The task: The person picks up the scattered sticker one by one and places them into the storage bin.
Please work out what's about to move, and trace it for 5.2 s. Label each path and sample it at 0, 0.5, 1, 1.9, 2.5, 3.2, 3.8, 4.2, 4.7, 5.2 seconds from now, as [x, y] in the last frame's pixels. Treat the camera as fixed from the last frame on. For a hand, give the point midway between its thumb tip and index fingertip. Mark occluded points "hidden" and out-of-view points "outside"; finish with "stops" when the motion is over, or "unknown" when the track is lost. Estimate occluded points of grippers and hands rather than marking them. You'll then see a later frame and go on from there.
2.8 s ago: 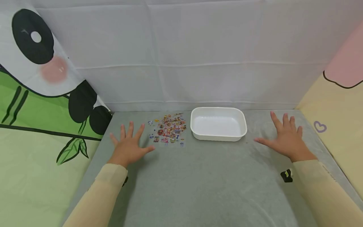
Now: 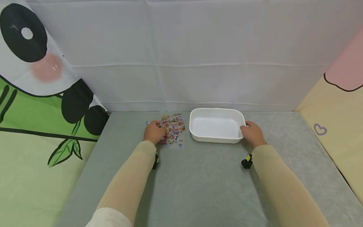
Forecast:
clear sticker sheet with orange-brown cartoons: [173, 124] [173, 124] [172, 125] [171, 127] [171, 127] [170, 124] [169, 119] [176, 116] [191, 119] [201, 121]
left hand: [157, 125] [159, 126] [161, 130] [155, 131] [157, 132] [154, 129] [156, 123] [163, 120] [177, 123] [187, 124]

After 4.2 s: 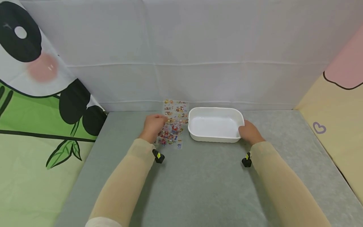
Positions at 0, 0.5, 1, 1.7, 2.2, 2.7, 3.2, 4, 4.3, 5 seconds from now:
clear sticker sheet with orange-brown cartoons: [176, 113] [191, 116] [202, 118] [204, 121] [211, 127] [216, 127] stops
left hand: [163, 118] [177, 120] [188, 121] [192, 126] [194, 129] [191, 127] [181, 123] [157, 126] [152, 128] [153, 132]

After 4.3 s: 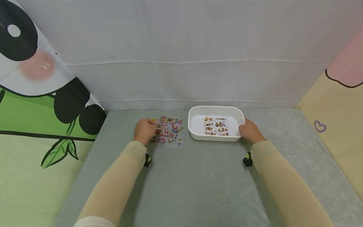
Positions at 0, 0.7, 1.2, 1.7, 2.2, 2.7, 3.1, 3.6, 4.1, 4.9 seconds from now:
clear sticker sheet with pink-red cartoons: [167, 126] [167, 126] [166, 126] [167, 127] [167, 127] [166, 125] [165, 122] [166, 118] [177, 112] [202, 112]
left hand: [151, 127] [152, 132] [153, 136] [151, 134] [151, 134] [149, 130] [149, 127] [151, 123] [163, 119] [186, 120]

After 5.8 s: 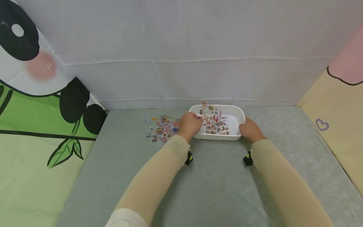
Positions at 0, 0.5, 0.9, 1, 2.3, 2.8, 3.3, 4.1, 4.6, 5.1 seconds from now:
clear sticker sheet with pink-red cartoons: [211, 117] [209, 122] [217, 125] stops
left hand: [195, 120] [197, 124] [193, 124] [192, 124] [165, 120] [155, 124] [154, 126] [157, 135] [156, 135] [152, 133]

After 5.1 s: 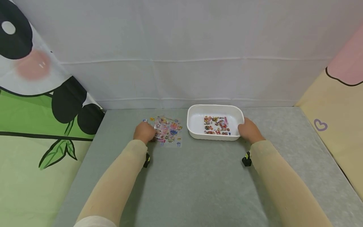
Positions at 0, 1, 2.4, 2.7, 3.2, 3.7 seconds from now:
clear sticker sheet with pastel and blue cartoons: [167, 127] [166, 124] [171, 114] [179, 112] [194, 114] [200, 117]
left hand: [150, 133] [146, 130] [153, 120] [162, 118] [176, 118] [184, 120]

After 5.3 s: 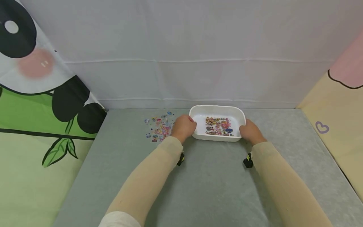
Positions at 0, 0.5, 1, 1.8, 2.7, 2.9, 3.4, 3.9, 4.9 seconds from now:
clear sticker sheet with multicolored cartoons: [167, 132] [167, 132] [167, 132] [167, 132] [167, 132] [172, 135] [173, 136] [172, 136] [169, 142]
left hand: [188, 124] [180, 122] [164, 124] [153, 135] [155, 141] [154, 141] [154, 143] [154, 144] [147, 141]

